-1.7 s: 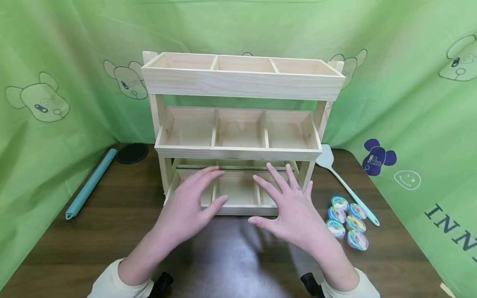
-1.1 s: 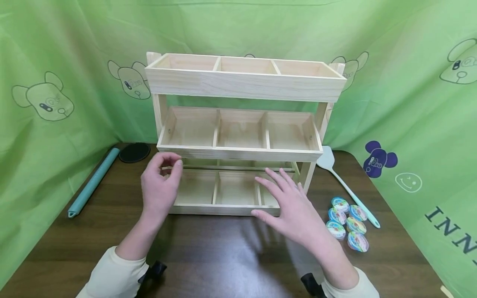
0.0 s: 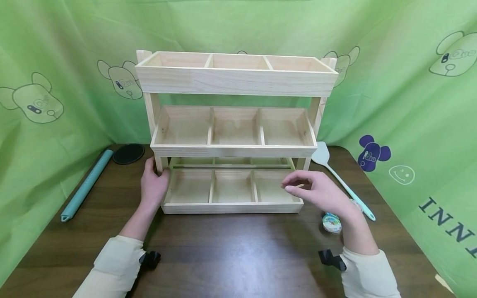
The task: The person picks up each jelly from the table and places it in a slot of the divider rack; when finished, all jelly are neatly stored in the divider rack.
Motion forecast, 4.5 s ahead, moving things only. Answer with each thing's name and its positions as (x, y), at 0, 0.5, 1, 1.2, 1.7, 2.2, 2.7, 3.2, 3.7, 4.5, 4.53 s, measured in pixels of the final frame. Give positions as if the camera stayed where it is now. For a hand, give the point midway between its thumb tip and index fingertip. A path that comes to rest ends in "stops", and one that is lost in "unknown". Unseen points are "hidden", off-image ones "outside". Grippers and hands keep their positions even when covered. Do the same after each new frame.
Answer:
jelly cup with colorful lid: (336, 199) (336, 199) (336, 199) (336, 199) (336, 199) (337, 199) (331, 193) (329, 191) (330, 187) (325, 190) (324, 190)
left hand: (163, 163) (165, 166) (169, 172) (169, 173) (169, 172) (169, 172) (169, 172) (169, 172) (169, 172) (170, 176) (170, 177)
right hand: (288, 188) (307, 179) (325, 181) (334, 183) (343, 193) (341, 198) (335, 193) (332, 191) (332, 187) (327, 189) (327, 190)

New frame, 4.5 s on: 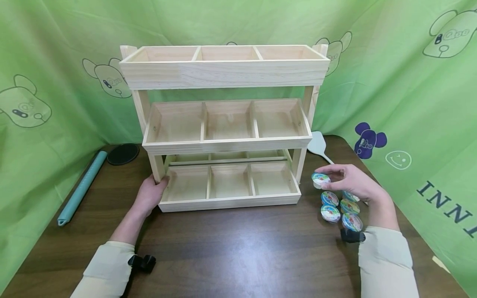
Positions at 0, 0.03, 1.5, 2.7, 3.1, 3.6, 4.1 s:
jelly cup with colorful lid: (321, 180) (321, 181) (288, 182) (259, 182) (249, 181) (239, 180) (227, 177)
right hand: (324, 180) (324, 181) (291, 185) (261, 184) (251, 182) (239, 181) (228, 179)

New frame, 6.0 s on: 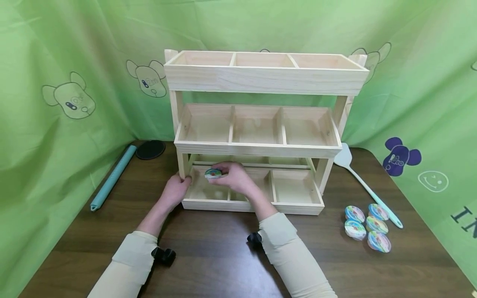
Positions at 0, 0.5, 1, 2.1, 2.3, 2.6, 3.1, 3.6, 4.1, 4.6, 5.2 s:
jelly cup with colorful lid: (213, 175) (209, 175) (202, 177) stops
right hand: (212, 176) (208, 176) (201, 179) (200, 179) (201, 177) (204, 175) (212, 175) (229, 180) (256, 184) (286, 188) (322, 187)

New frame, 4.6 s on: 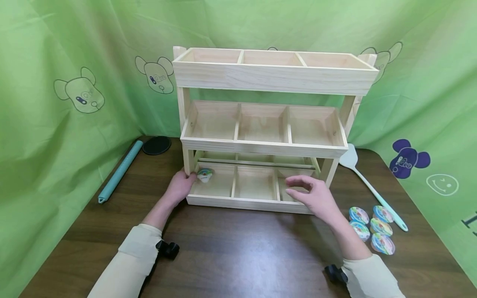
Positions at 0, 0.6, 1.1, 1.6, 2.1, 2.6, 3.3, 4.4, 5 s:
jelly cup with colorful lid: (382, 214) (382, 214) (382, 214) (382, 214) (382, 214) (383, 213) (375, 207) (371, 197) (355, 193)
right hand: (290, 187) (327, 187) (356, 190) (375, 194) (384, 200) (388, 209) (381, 207) (376, 198) (360, 194)

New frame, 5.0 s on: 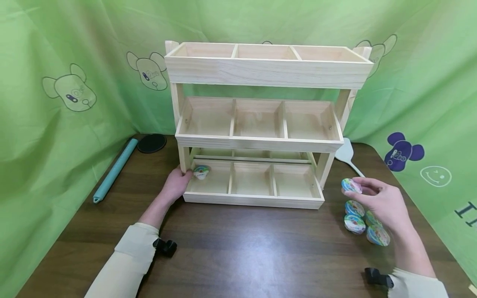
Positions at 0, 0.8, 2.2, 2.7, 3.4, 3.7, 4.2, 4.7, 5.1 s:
jelly cup with colorful lid: (351, 187) (312, 187) (274, 179) (256, 178) (236, 179) (230, 179) (224, 177) (217, 176) (214, 178)
right hand: (356, 188) (314, 188) (276, 181) (258, 181) (237, 181) (231, 181) (224, 179) (217, 178) (214, 181)

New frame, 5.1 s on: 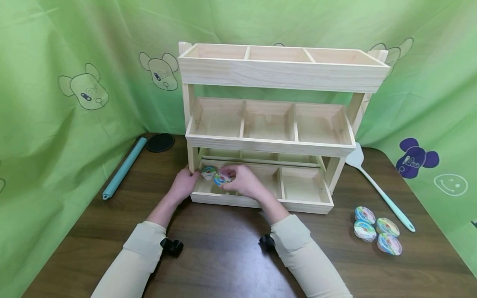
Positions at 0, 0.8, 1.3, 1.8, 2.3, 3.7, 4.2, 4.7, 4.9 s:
right hand: (222, 182) (219, 186) (217, 188) (217, 185) (221, 174) (269, 188) (289, 192) (306, 195) (312, 195)

